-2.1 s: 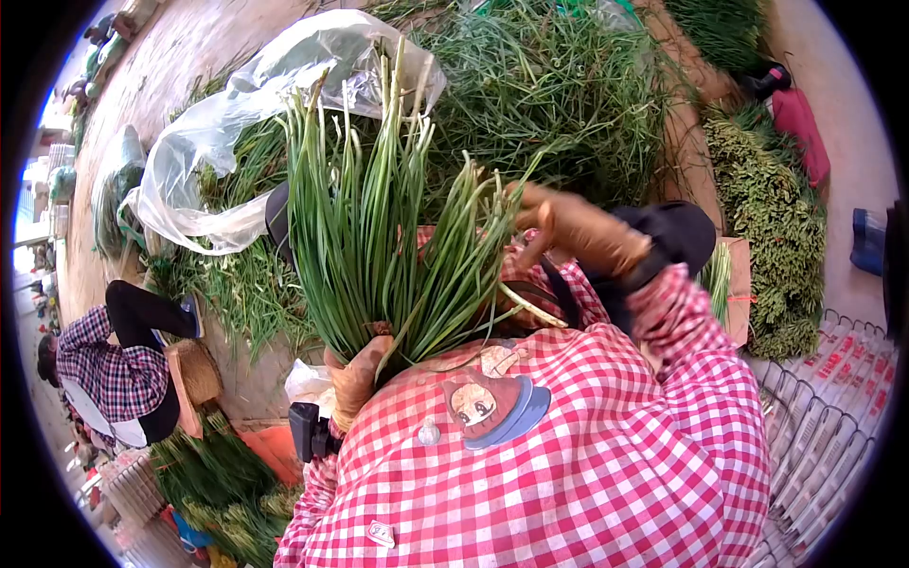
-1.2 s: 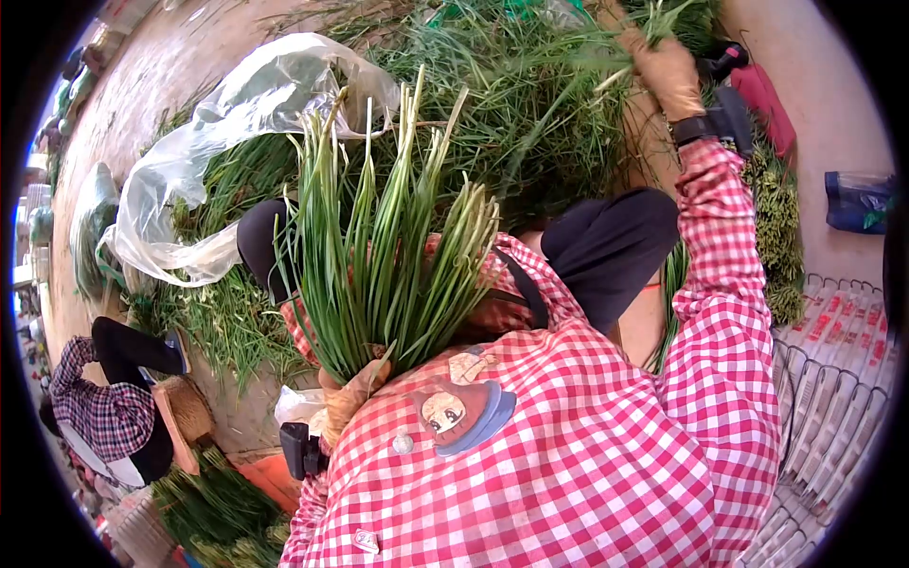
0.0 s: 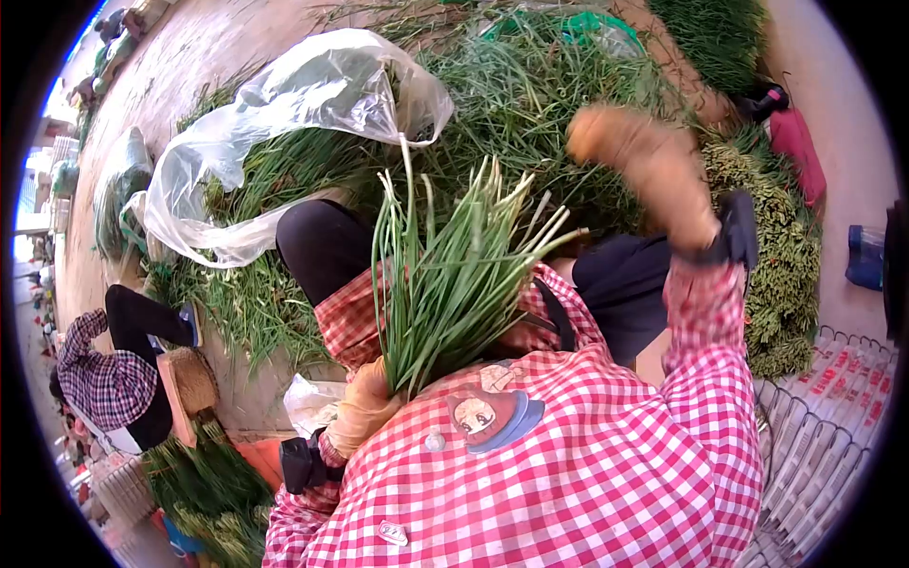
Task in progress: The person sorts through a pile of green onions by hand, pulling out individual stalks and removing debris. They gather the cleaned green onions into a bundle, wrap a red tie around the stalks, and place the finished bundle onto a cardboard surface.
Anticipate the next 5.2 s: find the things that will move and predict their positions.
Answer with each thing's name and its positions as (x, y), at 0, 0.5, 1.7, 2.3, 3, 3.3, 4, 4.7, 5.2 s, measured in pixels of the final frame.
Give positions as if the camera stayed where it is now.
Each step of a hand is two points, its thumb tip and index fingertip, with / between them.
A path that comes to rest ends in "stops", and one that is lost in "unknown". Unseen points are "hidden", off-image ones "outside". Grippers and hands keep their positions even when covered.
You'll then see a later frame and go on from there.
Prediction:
bunch of green onions: (447, 284) (441, 290) (447, 261) (471, 293) (423, 291) (427, 291) stops
left hand: (410, 391)/(420, 353) (409, 384)/(418, 353) (439, 360)/(433, 318) (386, 381)/(335, 296) (424, 389)/(420, 339) (417, 385)/(415, 335) (413, 384)/(415, 335) (412, 382)/(414, 328) (409, 380)/(412, 323)
right hand: (597, 128)/(585, 131) (593, 187)/(602, 184) (559, 232)/(507, 235) (498, 194)/(414, 190) (672, 109)/(634, 99) (528, 315)/(528, 277) (484, 241)/(493, 237) (591, 116)/(602, 94) (605, 101)/(596, 103)

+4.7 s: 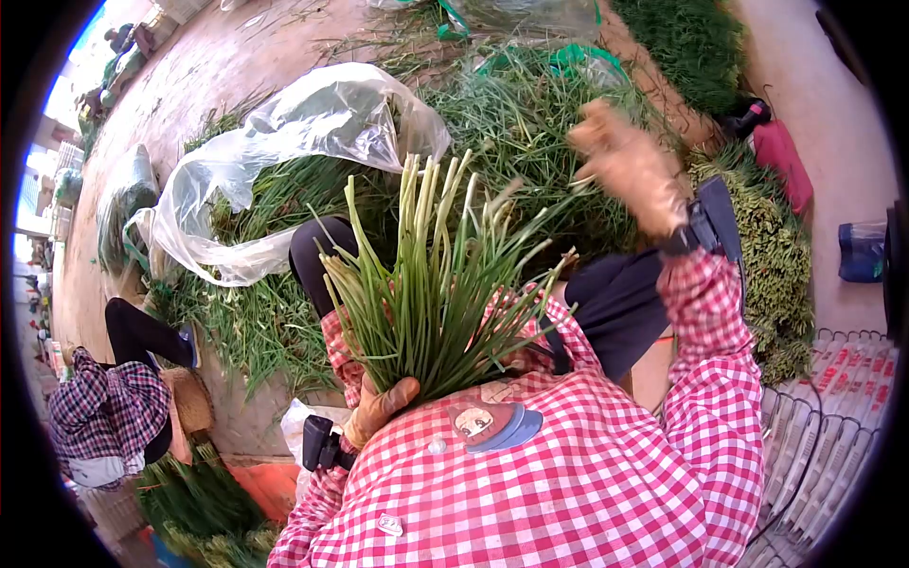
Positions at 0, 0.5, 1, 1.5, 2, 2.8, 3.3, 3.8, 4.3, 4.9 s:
bunch of green onions: (426, 301) (427, 303) (424, 310) (424, 292) (449, 302) (474, 313) (448, 311) (439, 310) (432, 315) (430, 313)
left hand: (410, 384)/(413, 336) (407, 382)/(411, 331) (423, 386)/(425, 349) (428, 355)/(434, 331) (435, 361)/(447, 334) (417, 356)/(450, 343) (406, 360)/(427, 327) (396, 371)/(404, 335) (386, 389)/(386, 354) (381, 397)/(376, 362)
right hand: (568, 138)/(579, 118) (581, 123)/(573, 126) (483, 273)/(478, 265) (501, 191)/(505, 148) (531, 119)/(519, 69) (540, 145)/(529, 105) (562, 117)/(556, 127) (494, 263)/(503, 254) (491, 315)/(510, 302) (520, 311)/(523, 275)

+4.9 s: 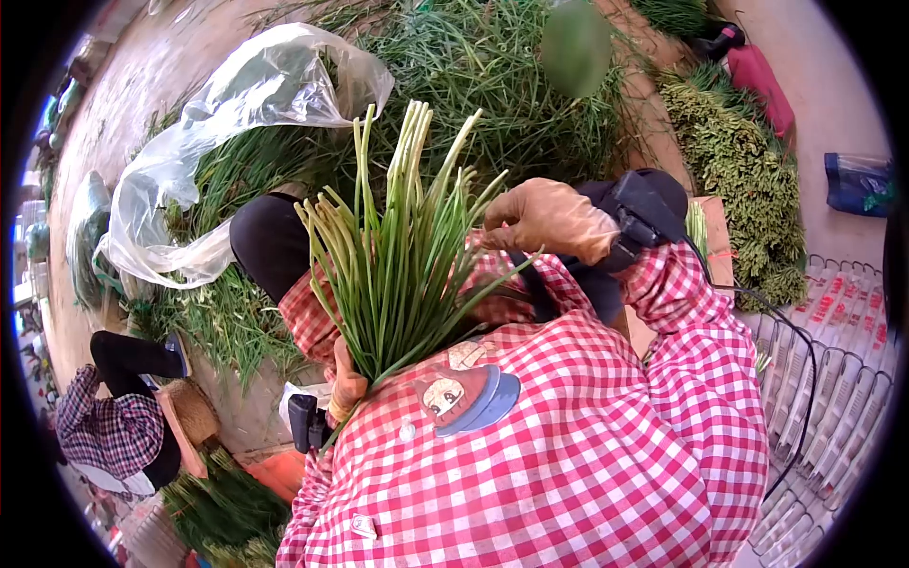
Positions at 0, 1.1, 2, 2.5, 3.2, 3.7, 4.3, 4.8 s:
bunch of green onions: (399, 270) (400, 271) (380, 254) (470, 81) (532, 204) (545, 156) (467, 164) (451, 179)
left hand: (364, 368)/(352, 332) (376, 373)/(363, 330) (387, 326)/(391, 290) (510, 233)/(456, 147) (437, 173)/(421, 151) (442, 195)/(442, 191) (367, 139)/(439, 107) (343, 126)/(428, 73)
right hand: (488, 256)/(488, 214) (469, 250)/(473, 231) (482, 308)/(459, 282) (455, 147)/(438, 131) (541, 281)/(526, 266) (535, 207)/(552, 195) (492, 196)/(520, 138) (498, 196)/(496, 194)

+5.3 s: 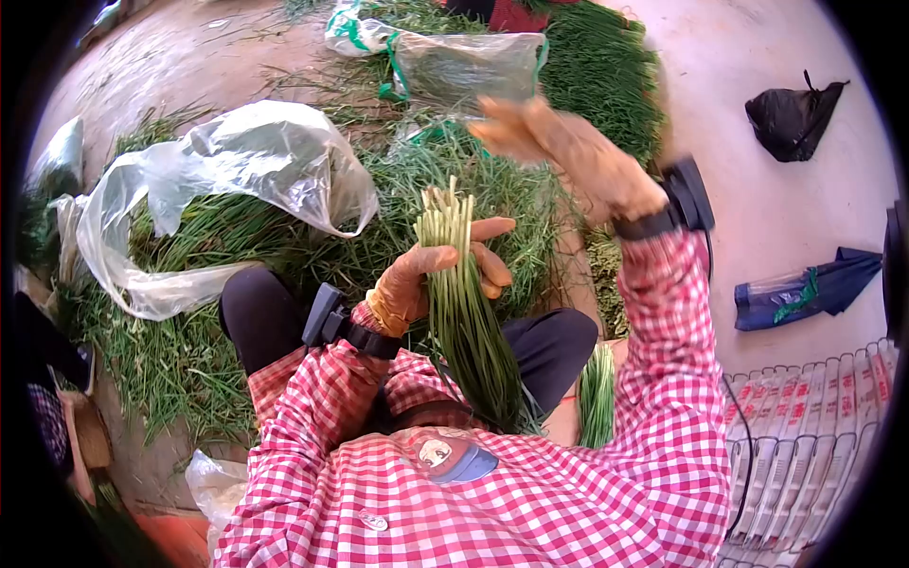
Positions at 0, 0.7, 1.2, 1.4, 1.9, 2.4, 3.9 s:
bunch of green onions: (466, 312) (466, 336) (421, 169) (436, 175) (539, 215) (495, 300) (476, 322)
left hand: (451, 251)/(501, 222) (427, 232)/(447, 229) outside outside (644, 323)/(666, 304) (530, 412)/(528, 408) (555, 452)/(560, 447)
right hand: (537, 120)/(491, 111) (464, 251)/(458, 224) (500, 294)/(496, 291) (509, 308)/(509, 297) (570, 294)/(589, 245) (561, 369)/(552, 364) (541, 217)/(540, 192)

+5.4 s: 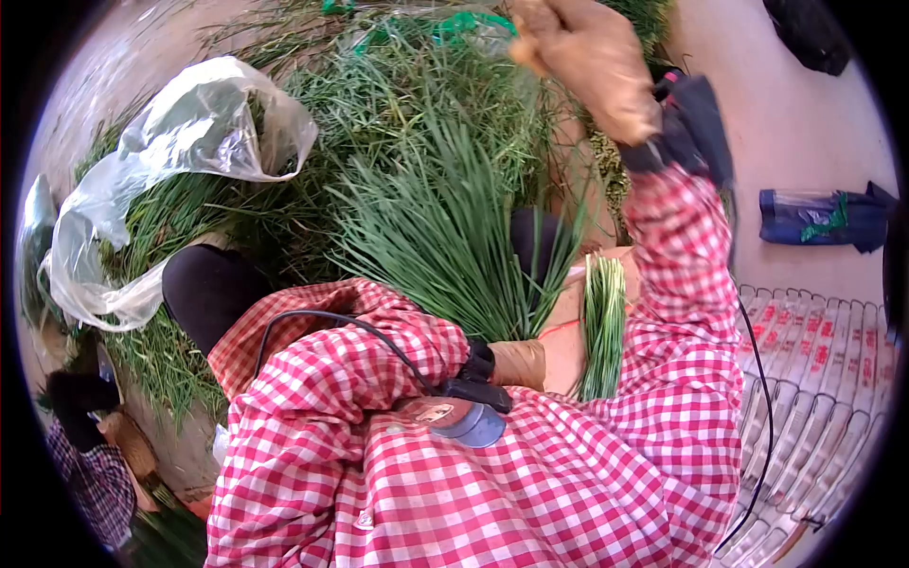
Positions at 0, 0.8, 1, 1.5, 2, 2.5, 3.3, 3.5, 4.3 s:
bunch of green onions: (454, 248) (455, 250) (454, 248) (258, 230) (231, 220) (212, 221) (215, 190) (286, 58) (635, 190)
left hand: (556, 381)/(542, 377) (528, 377)/(526, 363) (531, 378)/(528, 366) unknown
right hand: (520, 6)/(507, 17) (507, 234)/(513, 244) (538, 165)/(539, 157) (474, 256)/(468, 232) (478, 258)/(467, 248) (551, 234)/(528, 207) (518, 202)/(513, 181) (482, 153)/(497, 81) (541, 219)/(601, 103)

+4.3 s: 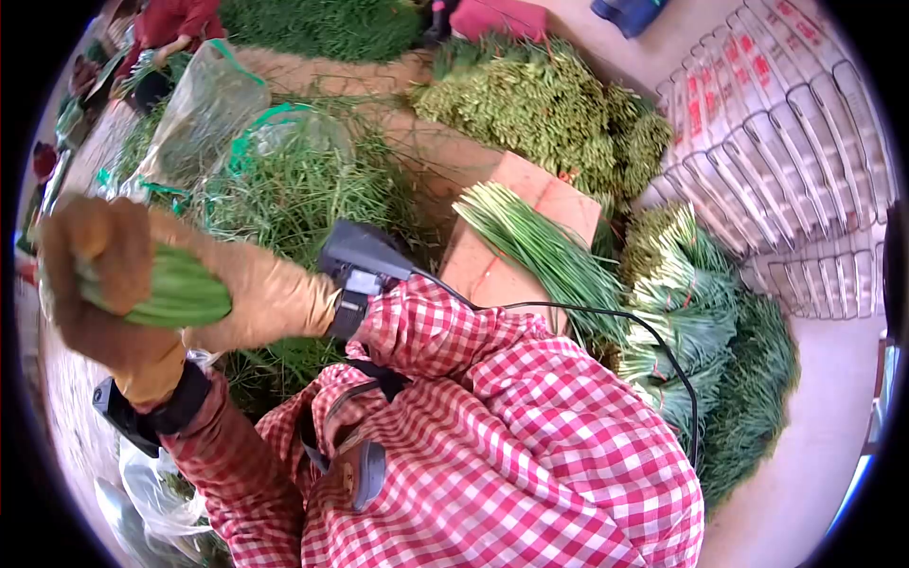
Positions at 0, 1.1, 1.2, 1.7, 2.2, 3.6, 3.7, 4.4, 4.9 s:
bunch of green onions: (178, 287) (521, 232) (503, 220) (505, 235) hidden hidden hidden hidden hidden
large clear plastic bag: (149, 497) (149, 497) (149, 497) (149, 497) (149, 497) (135, 487) (138, 485) (126, 453) (150, 428)
bunch of green onions with dry debris: hidden hidden hidden hidden hidden (189, 419) (200, 431) (151, 429) (163, 447)
left hand: (69, 236)/(102, 253) (134, 331)/(142, 337) (141, 345)/(145, 351) (186, 559)/(187, 553) (206, 507)/(207, 495) (140, 510)/(143, 506) (144, 512)/(146, 508) (156, 513)/(158, 505) (167, 473)/(163, 442)
right hand: (196, 333)/(173, 231) (528, 231)/(549, 194) (509, 247)/(538, 196) (504, 247)/(482, 196) (191, 418)/(184, 408) (217, 448)/(193, 438) (225, 453)/(204, 440) (143, 413)/(158, 419) (175, 446)/(171, 433)

